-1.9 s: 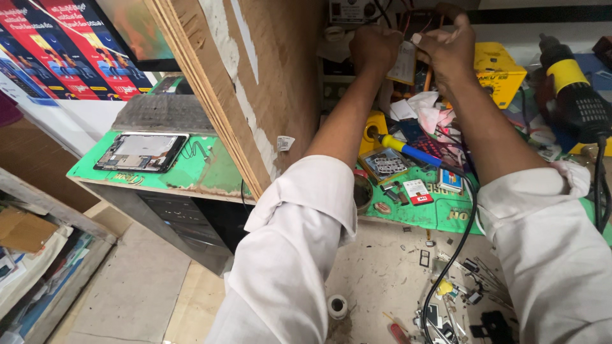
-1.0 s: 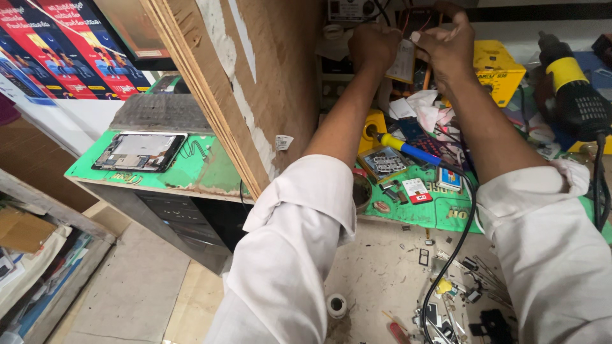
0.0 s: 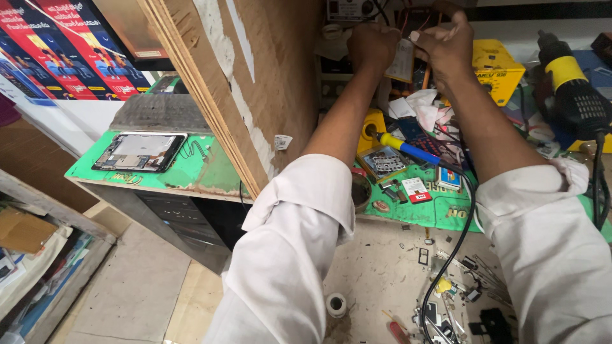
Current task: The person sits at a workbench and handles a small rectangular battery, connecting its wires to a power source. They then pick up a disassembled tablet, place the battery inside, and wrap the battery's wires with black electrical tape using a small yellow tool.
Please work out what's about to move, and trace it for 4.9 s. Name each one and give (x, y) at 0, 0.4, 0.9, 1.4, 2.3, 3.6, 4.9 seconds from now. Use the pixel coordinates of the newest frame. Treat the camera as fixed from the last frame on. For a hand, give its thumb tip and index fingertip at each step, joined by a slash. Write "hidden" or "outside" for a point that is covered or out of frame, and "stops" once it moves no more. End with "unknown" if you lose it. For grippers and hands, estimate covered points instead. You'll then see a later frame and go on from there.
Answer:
silver battery with yellow edges and red wires: (401, 60) (400, 61) (401, 60) (400, 60) (400, 61) (400, 61) (445, 92)
left hand: (402, 25)/(397, 30) (402, 26)/(398, 29) (403, 25)/(397, 31) (403, 24)/(399, 28) (403, 24)/(398, 27) (402, 27)/(397, 33) (457, 48)/(455, 31)
right hand: (404, 23)/outside (405, 25)/outside (404, 25)/outside (405, 24)/outside (405, 26)/outside (405, 27)/outside (435, 36)/(432, 18)

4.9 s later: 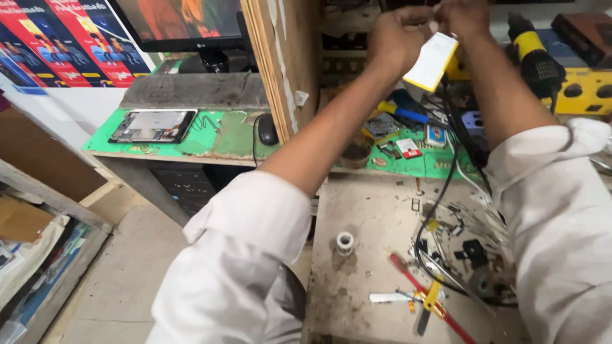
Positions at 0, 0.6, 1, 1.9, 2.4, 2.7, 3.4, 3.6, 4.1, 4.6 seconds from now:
silver battery with yellow edges and red wires: (431, 61) outside outside outside outside outside (368, 318) (376, 313) (377, 312) (369, 314)
left hand: (442, 21)/(439, 7) (327, 311)/(341, 275) outside/(309, 326) outside outside outside/(242, 342) (103, 127)/(94, 138) (114, 127)/(94, 135) (119, 121)/(114, 132) (106, 111)/(112, 116)

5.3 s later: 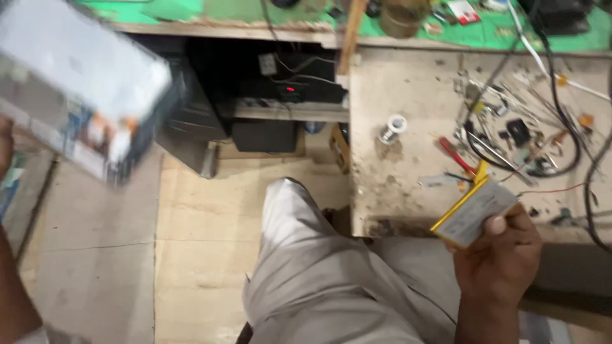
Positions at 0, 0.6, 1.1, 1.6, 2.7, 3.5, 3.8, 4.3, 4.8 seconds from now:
silver battery with yellow edges and red wires: (475, 212) (459, 200) (428, 134) (507, 204) (498, 206) (472, 218) (453, 222) (438, 232) (407, 236)
disassembled black tablet: (81, 86) (328, 264) (337, 258) (364, 228) (374, 222) (382, 214) (388, 211) (399, 203) (399, 203)
left hand: (12, 72)/(20, 88) (291, 212)/(300, 212) (299, 203)/(308, 204) (335, 172)/(342, 177) (351, 165)/(344, 178) (363, 158)/(342, 142) (365, 159)/(342, 125) (391, 175)/(382, 159) (393, 215)/(393, 218)
right hand: (494, 221)/(485, 214) (475, 180)/(443, 150) (444, 117)/(415, 115) (519, 176)/(470, 160) (522, 195)/(502, 185) (481, 221)/(487, 208) (461, 227)/(483, 216) (448, 237)/(462, 217) (433, 253)/(444, 229)

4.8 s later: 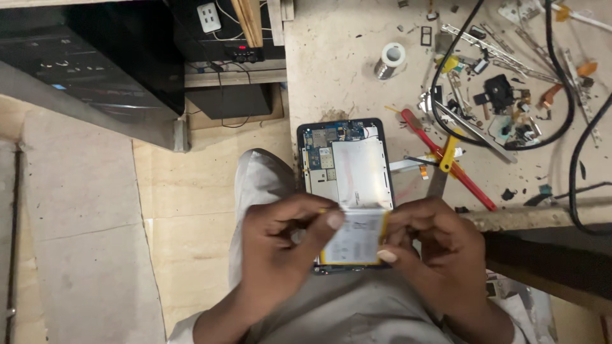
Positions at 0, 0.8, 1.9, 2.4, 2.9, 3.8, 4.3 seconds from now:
silver battery with yellow edges and red wires: (353, 237) (273, 292) (328, 257) (338, 247) (337, 246) (302, 267) (266, 281)
left hand: (333, 219)/(335, 220) (233, 263)/(251, 259) (341, 239)/(331, 230) (349, 233)/(354, 225) (347, 237)/(353, 228) (316, 255)/(313, 248) (275, 258)/(271, 254)
right hand: (384, 251)/(397, 223) outside (386, 254)/(383, 207) (397, 228)/(393, 190) (392, 221)/(391, 214) (431, 252)/(425, 228) outside/(362, 339)

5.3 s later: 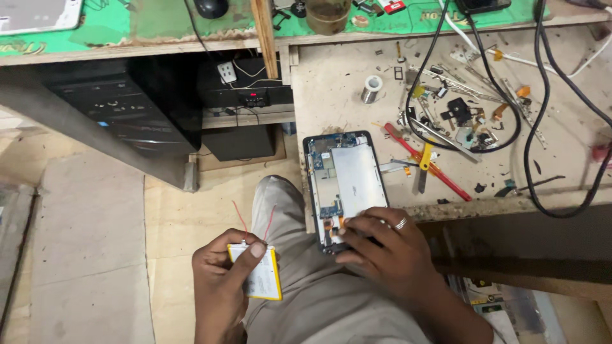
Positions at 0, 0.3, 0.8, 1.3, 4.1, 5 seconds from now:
silver battery with yellow edges and red wires: (258, 271) (267, 279) (261, 278) (208, 186) outside outside
disassembled black tablet: (347, 189) (349, 181) (351, 179) (341, 149) stops
left hand: (260, 245)/(259, 246) (273, 252)/(272, 251) (269, 251)/(268, 253) (208, 154)/(209, 163) outside outside
right hand: (338, 259)/(344, 232) (342, 244)/(350, 222) (367, 243)/(377, 229) (389, 228)/(393, 217) unknown

